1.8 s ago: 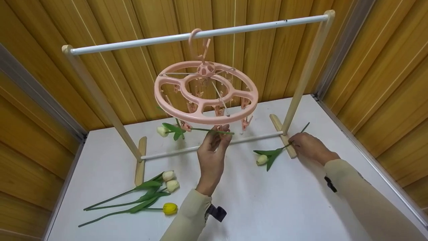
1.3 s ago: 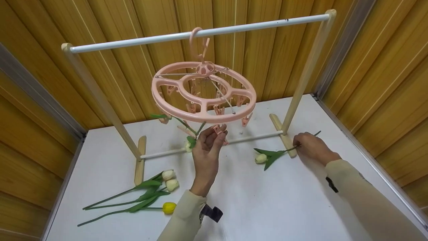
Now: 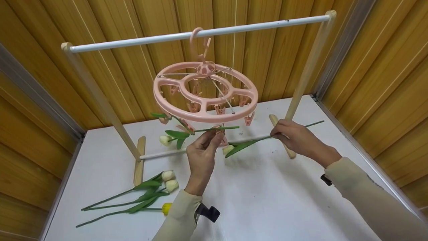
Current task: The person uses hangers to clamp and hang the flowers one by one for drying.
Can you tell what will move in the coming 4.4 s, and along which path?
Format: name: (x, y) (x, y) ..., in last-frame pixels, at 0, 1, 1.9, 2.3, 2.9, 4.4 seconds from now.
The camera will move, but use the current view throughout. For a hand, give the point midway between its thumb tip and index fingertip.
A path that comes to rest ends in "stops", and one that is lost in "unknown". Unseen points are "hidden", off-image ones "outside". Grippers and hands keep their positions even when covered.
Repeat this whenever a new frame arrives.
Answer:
white tulip with green stem: (261, 139) (247, 140) (241, 140) stops
right hand: (277, 141) (258, 142) (252, 142) stops

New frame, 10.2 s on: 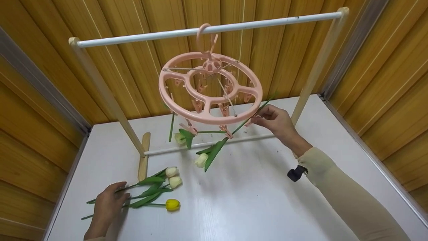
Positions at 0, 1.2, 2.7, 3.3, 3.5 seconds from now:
pinkish-white tulip with green stem: (138, 185) (138, 185) (146, 182) (173, 185) (182, 185)
left hand: (130, 192) (130, 191) (142, 187) (169, 189) (178, 188)

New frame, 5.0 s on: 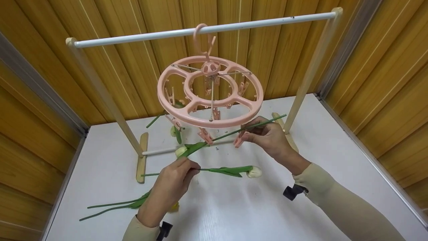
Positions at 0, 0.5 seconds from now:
pinkish-white tulip with green stem: (205, 169) (214, 166)
left hand: (201, 174) (210, 170)

